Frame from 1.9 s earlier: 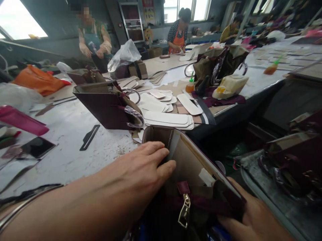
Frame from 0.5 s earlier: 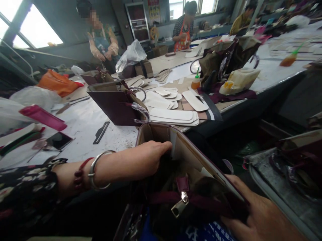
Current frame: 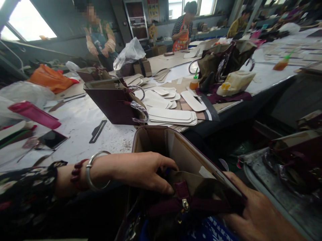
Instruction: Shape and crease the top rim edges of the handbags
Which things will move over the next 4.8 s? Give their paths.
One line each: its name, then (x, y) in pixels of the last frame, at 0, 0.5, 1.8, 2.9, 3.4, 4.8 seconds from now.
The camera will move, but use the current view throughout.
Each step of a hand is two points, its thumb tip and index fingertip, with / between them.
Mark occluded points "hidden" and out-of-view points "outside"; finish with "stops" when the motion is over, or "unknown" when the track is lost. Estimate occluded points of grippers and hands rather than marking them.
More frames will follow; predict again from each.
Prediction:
burgundy handbag with olive-brown lining: (181, 191) (185, 182) (183, 167) (183, 168) (181, 167) (181, 170)
left hand: (172, 195)/(179, 180) (182, 152)/(180, 152) (187, 138)/(185, 139) (190, 136)/(186, 137) (191, 136)/(187, 136) (194, 138)/(190, 136)
right hand: (220, 198)/(211, 179) (219, 197)/(206, 173) (212, 164)/(205, 162) (212, 162)/(207, 170) (213, 161)/(202, 164) (214, 165)/(203, 157)

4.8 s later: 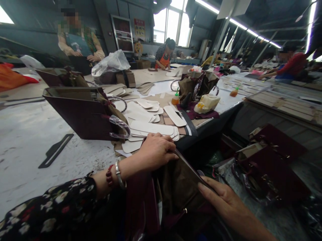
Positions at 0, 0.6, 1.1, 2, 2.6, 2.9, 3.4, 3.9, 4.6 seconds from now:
burgundy handbag with olive-brown lining: (166, 197) (166, 197) (171, 193) (169, 194) (163, 193) (160, 193) (159, 192) (159, 192) (159, 188)
left hand: (178, 158)/(174, 156) (178, 158)/(176, 155) (181, 156)/(174, 156) (179, 158)/(174, 157) (171, 163)/(166, 159) (164, 158)/(158, 157) (163, 153)/(161, 151) stops
right hand: (198, 188)/(187, 178) (199, 188)/(187, 180) (209, 198)/(199, 176) (199, 178)/(188, 181) (177, 165)/(182, 171) (176, 167)/(181, 174) (175, 169)/(178, 176) (175, 169)/(169, 170) (168, 154)/(173, 163)

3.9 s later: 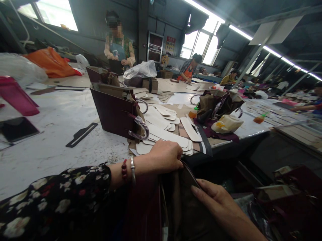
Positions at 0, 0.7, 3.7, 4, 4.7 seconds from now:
burgundy handbag with olive-brown lining: (170, 206) (170, 202) (194, 221) (194, 203) (181, 185)
left hand: (181, 164)/(177, 163) (178, 163)/(175, 163) (182, 166)/(188, 166) (188, 159)/(194, 160) (185, 148)/(190, 147)
right hand: (192, 187)/(183, 186) (184, 168)/(187, 179) unknown

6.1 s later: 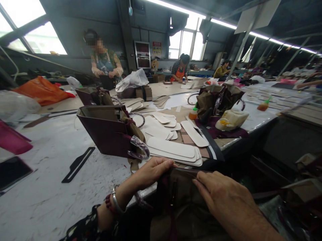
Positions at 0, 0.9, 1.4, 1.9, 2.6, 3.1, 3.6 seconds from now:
burgundy handbag with olive-brown lining: (181, 208) (181, 218) (180, 215) (178, 218) (168, 230) outside outside
left hand: (177, 161)/(178, 172) (176, 177)/(174, 180) (176, 177)/(174, 181) (176, 180)/(174, 182) (159, 191)/(159, 192) (144, 216)/(149, 210) (122, 206)/(138, 220)
right hand: (200, 179)/(201, 186) (199, 180)/(199, 186) (197, 178)/(198, 183) (196, 176)/(197, 169) (186, 182)/(183, 178) (179, 195)/(181, 193) (165, 206)/(168, 204)

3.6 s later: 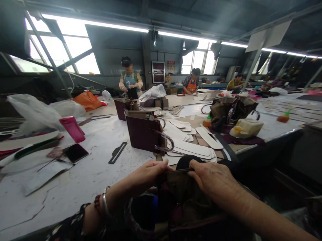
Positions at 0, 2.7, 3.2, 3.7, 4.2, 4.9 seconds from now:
burgundy handbag with olive-brown lining: (179, 206) (210, 182) (206, 201) (207, 203) (215, 210) (223, 216)
right hand: (192, 171)/(194, 173) (215, 184)/(213, 179) (222, 179)/(222, 182) (219, 177)/(218, 175) (223, 184)/(221, 185) (237, 186)/(231, 184)

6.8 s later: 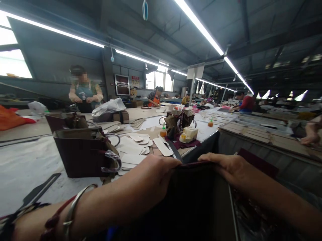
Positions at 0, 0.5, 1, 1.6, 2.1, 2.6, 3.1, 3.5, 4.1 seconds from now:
burgundy handbag with olive-brown lining: (191, 209) (190, 240) (167, 230) (160, 204) (156, 199) stops
left hand: (173, 172)/(185, 178) (179, 181)/(188, 186) (156, 197)/(163, 200) (156, 186)/(161, 188) (151, 186)/(158, 188) (150, 185)/(156, 189) (150, 186)/(155, 189) (150, 186)/(157, 188) (150, 188)/(158, 189)
right hand: (209, 164)/(197, 163) (213, 172)/(206, 172) (186, 200)/(184, 202) (173, 180)/(171, 178) (170, 178)/(169, 181) (170, 181)/(169, 182) (169, 182)/(168, 184) (169, 180)/(168, 183) (168, 180)/(167, 181)

